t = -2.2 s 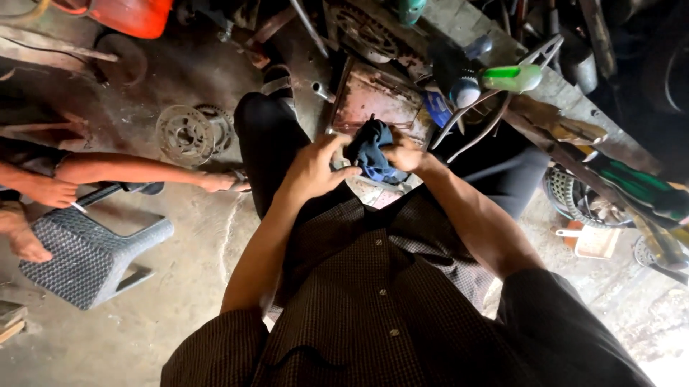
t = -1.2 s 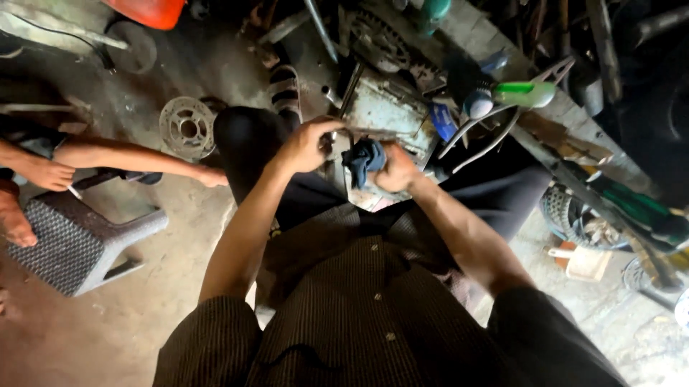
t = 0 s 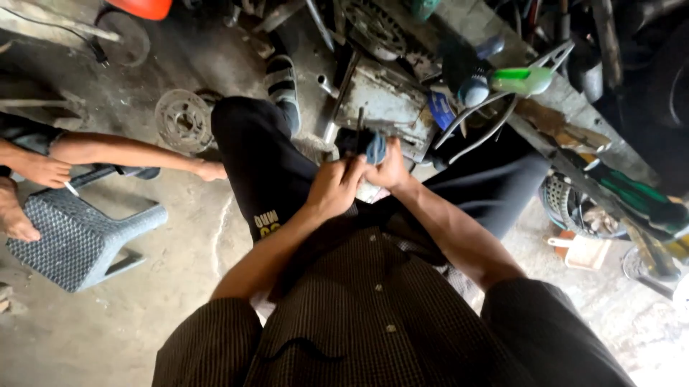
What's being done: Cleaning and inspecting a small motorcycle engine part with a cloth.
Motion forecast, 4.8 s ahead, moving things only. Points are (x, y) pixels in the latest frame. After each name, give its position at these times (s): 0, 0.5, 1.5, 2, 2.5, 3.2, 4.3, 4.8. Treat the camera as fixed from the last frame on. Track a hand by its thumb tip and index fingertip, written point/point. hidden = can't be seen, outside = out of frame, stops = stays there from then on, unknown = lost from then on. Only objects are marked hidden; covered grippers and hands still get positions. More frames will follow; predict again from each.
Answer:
dark blue cloth rag: (363, 146) (358, 154) (353, 166) (367, 157) (355, 168) (385, 164) hidden hidden
metal T-handle socket wrench: (357, 142) (351, 147) (326, 128) (258, 119) (313, 119) (333, 116) (364, 125) (378, 119)
left hand: (364, 167)/(357, 181) (348, 153)/(343, 182) (341, 145)/(345, 134) (271, 126)/(277, 118) (331, 139)/(334, 131) (351, 139)/(354, 129) (371, 133)/(376, 124) (384, 140)/(387, 128)
right hand: (353, 161)/(361, 158) (357, 166)/(356, 156) (351, 172)/(349, 171) (361, 165)/(357, 162) (352, 173)/(346, 161) (384, 166)/(375, 151) unknown

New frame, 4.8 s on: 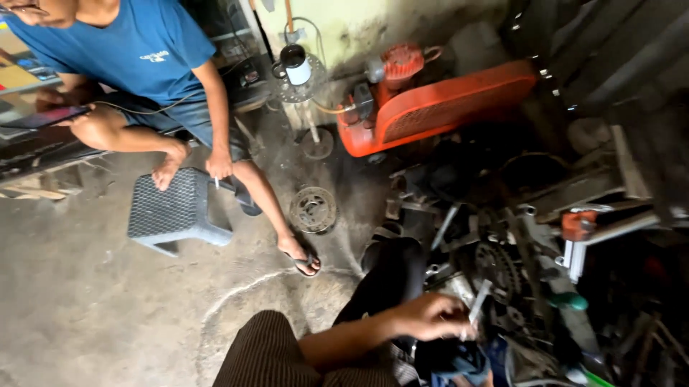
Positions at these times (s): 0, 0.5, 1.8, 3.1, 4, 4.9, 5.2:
dark blue cloth rag: hidden (465, 343) (465, 347) (440, 333) (470, 373) (487, 383) (502, 378)
metal T-handle socket wrench: (474, 314) (481, 309) (467, 296) (440, 262) (471, 289) (509, 328) (518, 316)
left hand: (469, 330)/(472, 326) (487, 318)/(489, 309) (463, 297)/(475, 288) (446, 262)/(446, 248) (470, 325)/(478, 281) (493, 350)/(517, 326) (511, 344)/(516, 324)

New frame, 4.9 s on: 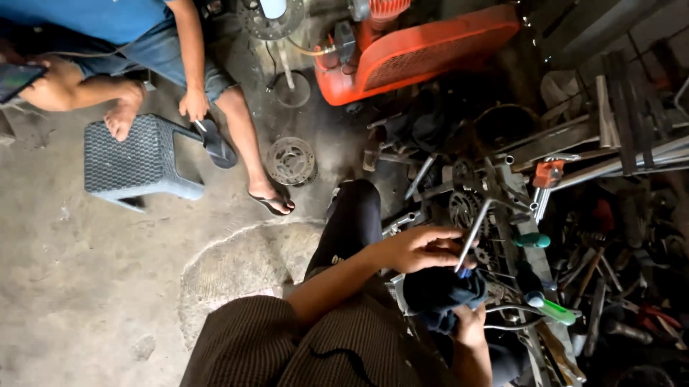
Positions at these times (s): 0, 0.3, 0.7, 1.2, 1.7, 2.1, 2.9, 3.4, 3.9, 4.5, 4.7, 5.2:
dark blue cloth rag: (444, 296) (457, 290) (458, 293) (459, 295) (442, 297) (469, 280) (469, 268) (504, 265) (445, 268) (444, 280) (431, 272) (440, 266)
metal T-handle socket wrench: (469, 245) (477, 235) (473, 238) (471, 227) (459, 226) (432, 280) (479, 263) (452, 276) (462, 236) (469, 255) (447, 241) (443, 247)
left hand: (454, 264)/(476, 243) (470, 259)/(475, 242) (469, 260)/(481, 251) (466, 256)/(476, 242) (453, 246)/(459, 242) (429, 292)/(434, 289) (434, 249)/(441, 272) (429, 267)/(432, 276) (429, 248)/(445, 204) (463, 294)/(489, 258) (426, 294)/(463, 249) (446, 258)/(430, 210)
right hand: (451, 302)/(455, 284) (455, 297)/(465, 283) (456, 293)/(466, 279) (453, 301)/(469, 284) (458, 321)/(452, 284) (472, 284)/(478, 265) (472, 272)/(470, 252) (521, 266)/(506, 246) (447, 267)/(448, 256) (446, 269)/(452, 247) (432, 275)/(435, 262) (425, 268)/(465, 235)

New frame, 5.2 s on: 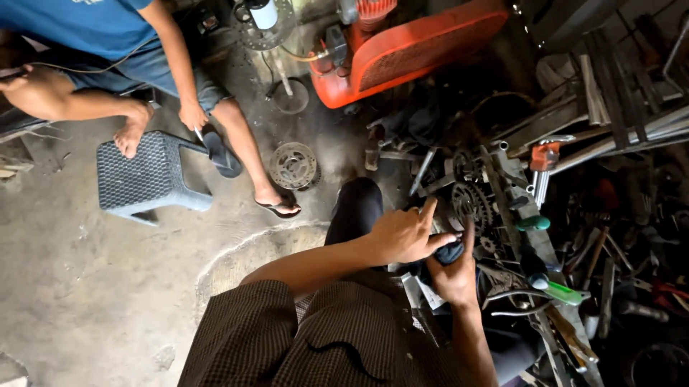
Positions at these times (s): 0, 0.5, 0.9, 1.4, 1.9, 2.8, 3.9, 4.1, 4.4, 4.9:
dark blue cloth rag: (447, 254) (442, 261) (441, 266) (439, 268) (431, 260) (426, 256) (395, 260) (392, 266) (425, 259) (429, 267)
metal T-handle socket wrench: (448, 234) (430, 234) (436, 237) (447, 241) (437, 226) (419, 197) (426, 191) (418, 187) (417, 178) (418, 176)
left hand: (451, 244)/(432, 199) (432, 266)/(455, 242) (433, 277)/(447, 267) (448, 259)/(450, 244) (445, 236)/(445, 228) (439, 156)/(437, 137) (429, 175)/(430, 197) (423, 163)/(422, 184) (417, 150)/(421, 173) (413, 145)/(420, 168)
right hand: (431, 258)/(469, 221) (444, 266)/(480, 219) (434, 272)/(460, 222) (429, 269)/(466, 226) (430, 267)/(455, 230) (421, 266)/(440, 232) (403, 277)/(404, 240) (405, 280)/(392, 247) (415, 265)/(445, 228) (440, 267)/(442, 245)

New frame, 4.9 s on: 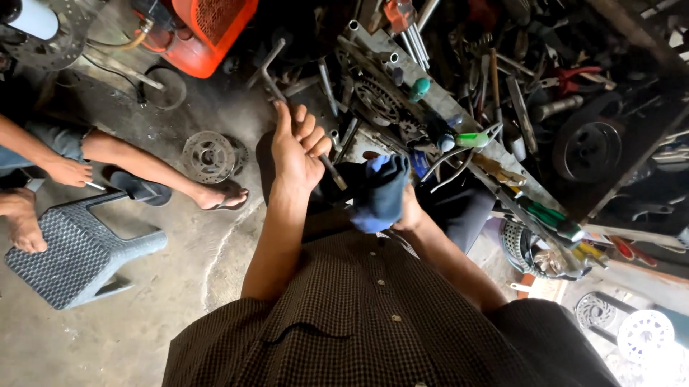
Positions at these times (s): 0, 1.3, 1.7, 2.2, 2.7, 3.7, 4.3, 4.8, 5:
dark blue cloth rag: (379, 193) (366, 189) (375, 196) (378, 188) (376, 191) (381, 174) (381, 176) (400, 122) (366, 142)
metal T-handle socket wrench: (303, 129) (314, 127) (353, 120) (354, 129) (352, 131) (309, 122) (324, 139) (321, 156) (329, 160)
left hand: (274, 102)/(297, 121) (298, 121)/(327, 140) (350, 131)/(367, 126) (368, 151)/(366, 134) (365, 154)/(365, 134) (322, 128)/(321, 121) (319, 139)/(326, 131) (318, 172)/(324, 160) (321, 179)/(322, 165)
right hand: (387, 188)/(377, 166) (371, 189)/(359, 174) (380, 191)/(367, 178) (378, 192)/(375, 170) (378, 197)/(376, 173) (378, 186)/(383, 157) (376, 184)/(389, 162) (397, 152)/(412, 109) (366, 152)/(359, 116)

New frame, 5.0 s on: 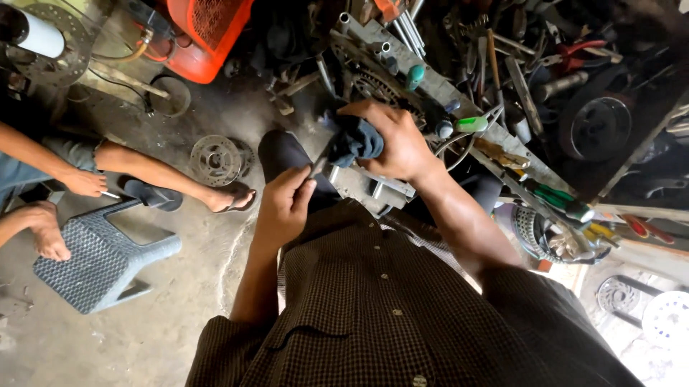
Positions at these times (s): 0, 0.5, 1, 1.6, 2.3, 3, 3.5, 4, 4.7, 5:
dark blue cloth rag: (355, 141) (340, 134) (337, 193) (379, 146) (435, 145) (391, 168) (382, 174) (392, 132) (369, 174) (377, 156)
metal T-handle socket wrench: (321, 161) (317, 183) (316, 141) (342, 165) (334, 163) (350, 180) (353, 197) (357, 214) (348, 193) (344, 184)
left hand: (314, 181)/(314, 167) (295, 206)/(326, 148) (322, 105)/(305, 92) (335, 170)/(334, 176) (312, 163)/(319, 182) (342, 178)/(338, 185) (363, 205)/(368, 193) (354, 218)/(330, 219) (346, 212)/(337, 222) (336, 187)/(336, 215)
right hand: (357, 151)/(345, 115) (355, 151)/(343, 107) (339, 215)/(326, 156) (377, 161)/(385, 122) (445, 151)/(435, 138) (388, 179)/(389, 153) (398, 161)/(392, 152) (380, 147)/(388, 119) (378, 146)/(365, 148) (371, 146)/(369, 150)

